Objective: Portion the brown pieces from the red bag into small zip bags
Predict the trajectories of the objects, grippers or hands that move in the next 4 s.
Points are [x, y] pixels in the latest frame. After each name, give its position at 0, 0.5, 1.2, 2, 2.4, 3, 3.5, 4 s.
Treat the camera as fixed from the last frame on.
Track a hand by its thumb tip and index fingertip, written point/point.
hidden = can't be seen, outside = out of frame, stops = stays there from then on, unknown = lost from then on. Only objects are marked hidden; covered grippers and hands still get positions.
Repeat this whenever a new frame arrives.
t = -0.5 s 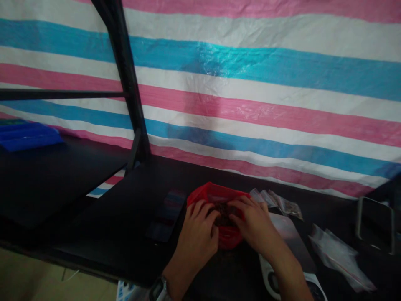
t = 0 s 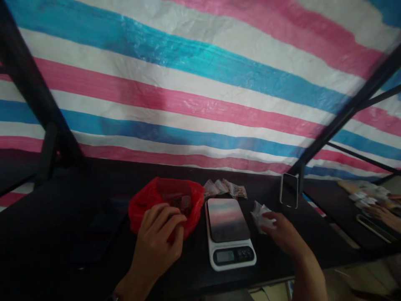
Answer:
small empty clear zip bag: [262, 218] [234, 208] [197, 201] [175, 226] [128, 206] [151, 221] [136, 218] [131, 214]
left hand: [176, 219]/[186, 221] [222, 225]/[226, 219] [196, 214]/[201, 218] [179, 232]/[178, 210] [134, 200]/[143, 196] [162, 210]/[163, 217] [144, 204]/[142, 215] [131, 200]/[135, 205]
right hand: [264, 222]/[263, 217] [243, 203]/[237, 203] [205, 212]/[196, 204] [181, 220]/[178, 220] [186, 205]/[177, 201] [180, 201]/[177, 196] [179, 209]/[168, 203] [174, 210]/[165, 204]

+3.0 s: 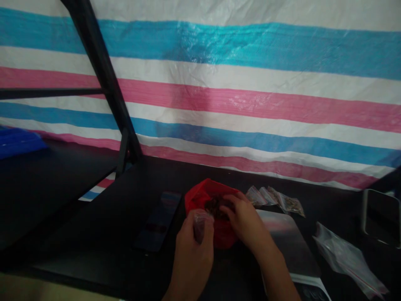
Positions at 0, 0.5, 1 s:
small empty clear zip bag: [201, 224] [190, 220] [184, 214]
left hand: [212, 215]/[211, 222] [196, 206]/[193, 217] [185, 201]/[187, 205]
right hand: [224, 206]/[219, 199] [222, 214]/[211, 206] [219, 214]/[210, 207]

